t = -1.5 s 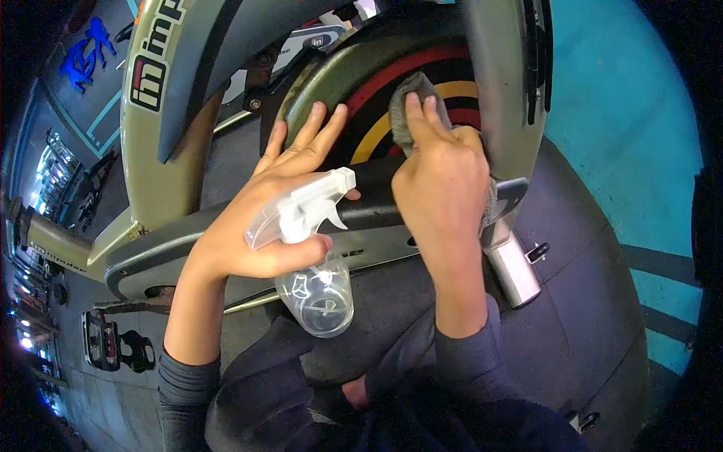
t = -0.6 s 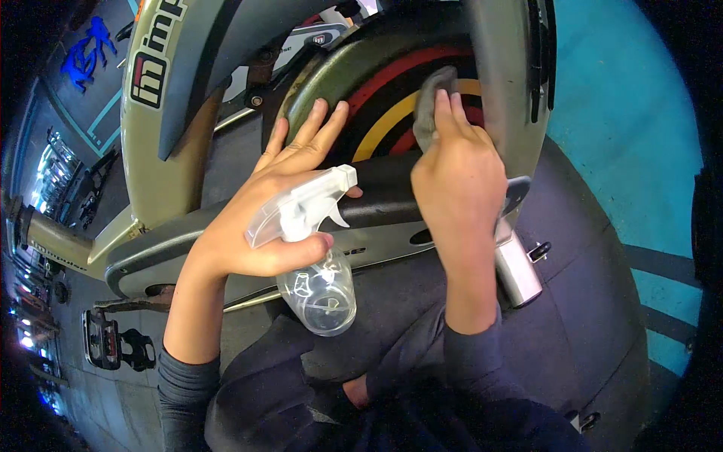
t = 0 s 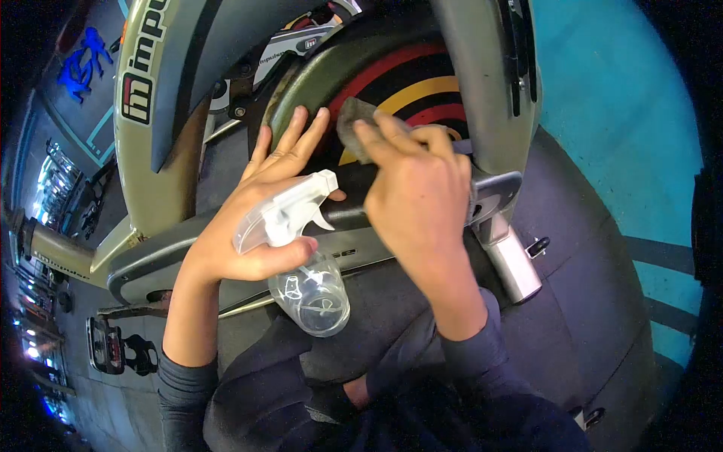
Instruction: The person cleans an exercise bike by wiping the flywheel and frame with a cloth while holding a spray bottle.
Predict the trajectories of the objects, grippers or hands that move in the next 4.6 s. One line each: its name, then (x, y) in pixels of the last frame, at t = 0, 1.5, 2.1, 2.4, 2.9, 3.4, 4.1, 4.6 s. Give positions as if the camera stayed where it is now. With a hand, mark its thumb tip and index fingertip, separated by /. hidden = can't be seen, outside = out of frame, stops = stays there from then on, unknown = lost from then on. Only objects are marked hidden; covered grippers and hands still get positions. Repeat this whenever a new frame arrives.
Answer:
clear spray bottle with white trigger: (300, 266) (314, 270) (363, 196) (336, 204) (324, 248) (353, 205) (339, 233) (312, 263)
gray cleaning cloth: (367, 132) (488, 222) (477, 224) stops
black flywheel with red and yellow rings: (404, 113) (409, 118) (423, 107) (412, 107) (402, 103) (418, 98) (403, 103) (401, 106)
left hand: (308, 255)/(328, 196) (315, 258)/(332, 200) (382, 160)/(390, 81) (352, 143)/(366, 82) (351, 219)/(358, 140) (378, 159)/(396, 84) (355, 185)/(354, 126) (314, 233)/(305, 173)
right hand: (392, 164)/(369, 125) (505, 243)/(504, 193) (498, 240)/(492, 192) (497, 242)/(493, 188) (493, 239)/(490, 185) (496, 238)/(490, 189) (500, 240)/(490, 190) (494, 240)/(487, 190)

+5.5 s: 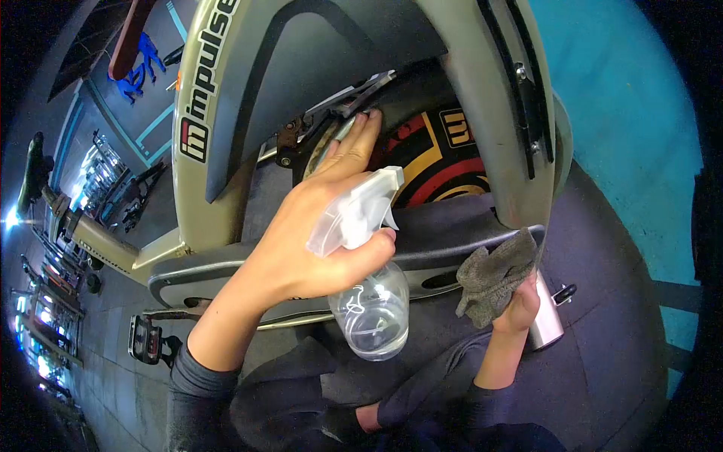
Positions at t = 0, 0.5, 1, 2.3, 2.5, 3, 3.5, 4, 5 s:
clear spray bottle with white trigger: (365, 279) (378, 272) (420, 248) (367, 294) (355, 301) (361, 296) (364, 298) (357, 296) (329, 298)
gray cleaning cloth: (496, 276) (498, 274) (497, 275) (500, 272) (502, 272) (499, 273) (500, 273) (500, 272) (455, 170)
black flywheel with red and yellow rings: (435, 164) (436, 164) (456, 152) (430, 163) (428, 163) stops
left hand: (382, 246)/(385, 184) (397, 247)/(400, 187) (458, 178)/(437, 141) (388, 245)/(382, 194) (376, 253)/(365, 210) (373, 275)/(375, 219) (381, 276)/(376, 174) (368, 265)/(363, 170) (351, 280)/(397, 221)
right hand: (516, 287)/(512, 241) (518, 287)/(513, 240) (516, 288)/(511, 242) (522, 285)/(516, 237) (522, 285)/(516, 236) (519, 286)/(512, 240) (520, 284)/(515, 237) (519, 284)/(512, 237) (446, 207)/(423, 167)

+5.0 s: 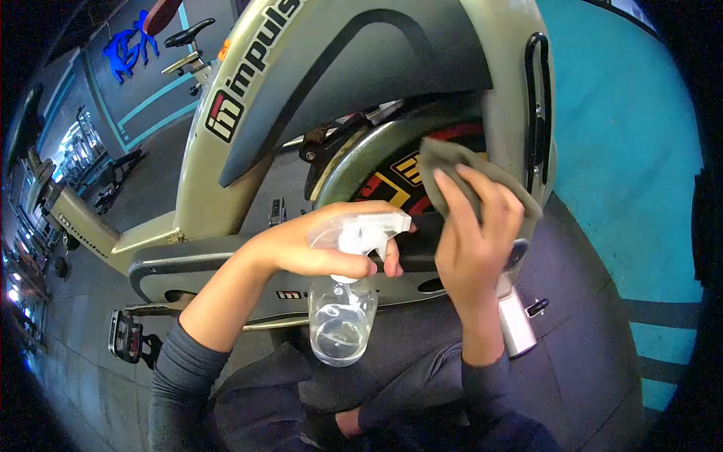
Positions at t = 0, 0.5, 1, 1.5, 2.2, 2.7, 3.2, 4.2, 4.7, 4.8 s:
gray cleaning cloth: (469, 181) (437, 170) (423, 188) (424, 181) (421, 190) (421, 193) (413, 196) (409, 198) (410, 200) (418, 196)
left hand: (372, 272)/(411, 222) (356, 288)/(405, 238) (357, 283)/(405, 234) (354, 287)/(405, 238) (357, 286)/(406, 237) stops
right hand: (456, 213)/(443, 176) (425, 182)/(452, 141) (395, 202)/(385, 182) (430, 169)/(426, 152) (427, 185)/(421, 171) (428, 187)/(423, 175) (416, 193)/(411, 180) (416, 192)/(411, 180) (419, 192)/(413, 181) (429, 185)/(425, 172)

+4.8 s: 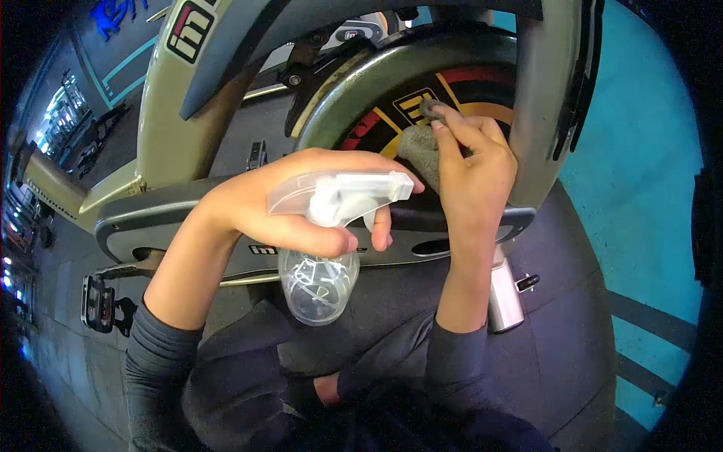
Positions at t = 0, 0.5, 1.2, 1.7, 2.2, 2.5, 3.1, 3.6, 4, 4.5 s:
clear spray bottle with white trigger: (322, 253) (323, 254) (324, 253) (325, 254) (326, 254) (326, 255) (327, 254) (334, 257) (414, 275) (457, 279)
gray cleaning cloth: (423, 142) (423, 143) (426, 141) (428, 139) (422, 145) (426, 141) (412, 144) (450, 174) (413, 273) (413, 268)
left hand: (348, 249)/(408, 188) (347, 249)/(408, 187) (343, 249)/(408, 189) (343, 248)/(406, 188) (344, 249)/(408, 188) (341, 249)/(410, 186) (341, 249)/(410, 187) (342, 251)/(398, 175) (413, 293)/(393, 87) (505, 309)/(416, 95)
right hand: (437, 130)/(433, 115) (443, 126)/(440, 111) (443, 125)/(443, 112) (450, 122)/(450, 108) (442, 128)/(441, 110) (449, 124)/(448, 109) (418, 138)/(422, 121) (407, 193)/(434, 154) (426, 281)/(419, 253) (439, 289)/(410, 249)

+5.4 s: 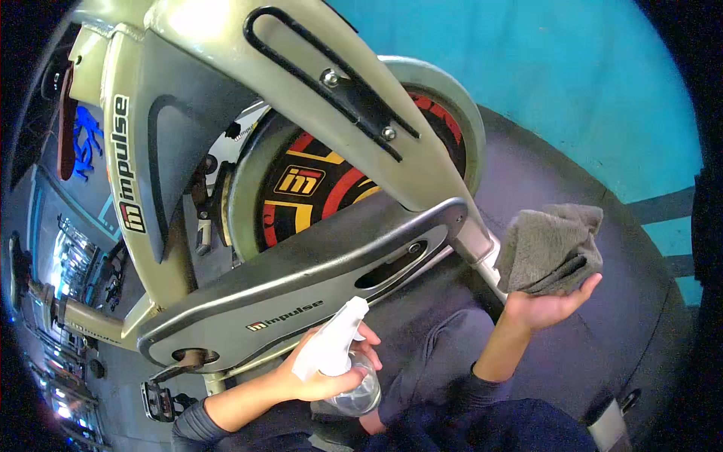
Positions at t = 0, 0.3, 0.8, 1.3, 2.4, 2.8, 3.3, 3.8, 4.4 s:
clear spray bottle with white trigger: (345, 364) (348, 352) (305, 331) (295, 327) stops
gray cleaning cloth: (550, 250) (522, 250) (433, 246) (420, 256) (405, 266) (392, 274) (396, 275) (416, 264) (385, 288)
left hand: (360, 376)/(374, 343) (362, 360)/(373, 324) (312, 338)/(321, 300) (308, 328)/(306, 268) (307, 331)/(303, 248) stops
right hand: (596, 277)/(583, 232) (580, 283)/(565, 224) (418, 258)/(425, 235) (405, 266)/(412, 249) (390, 275)/(395, 260) (377, 283)/(380, 269) (379, 284)/(379, 268) (398, 269)/(404, 253) (369, 291)/(371, 276)

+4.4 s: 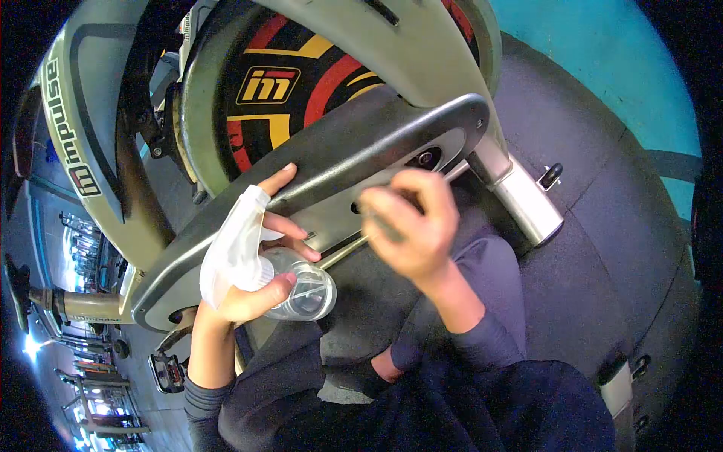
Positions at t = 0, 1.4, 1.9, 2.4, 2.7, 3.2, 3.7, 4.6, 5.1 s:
gray cleaning cloth: (391, 212) (434, 165) (415, 174) (374, 198) (447, 162) (448, 164) (457, 165) (406, 142) (415, 136)
right hand: (370, 217)/(370, 197) (416, 177)/(424, 155) (401, 187)/(406, 166) (351, 224)/(328, 195) (459, 152)/(453, 127) (458, 154)/(449, 136) (473, 154)/(465, 130) (419, 167)/(395, 134) (429, 165)/(407, 125)

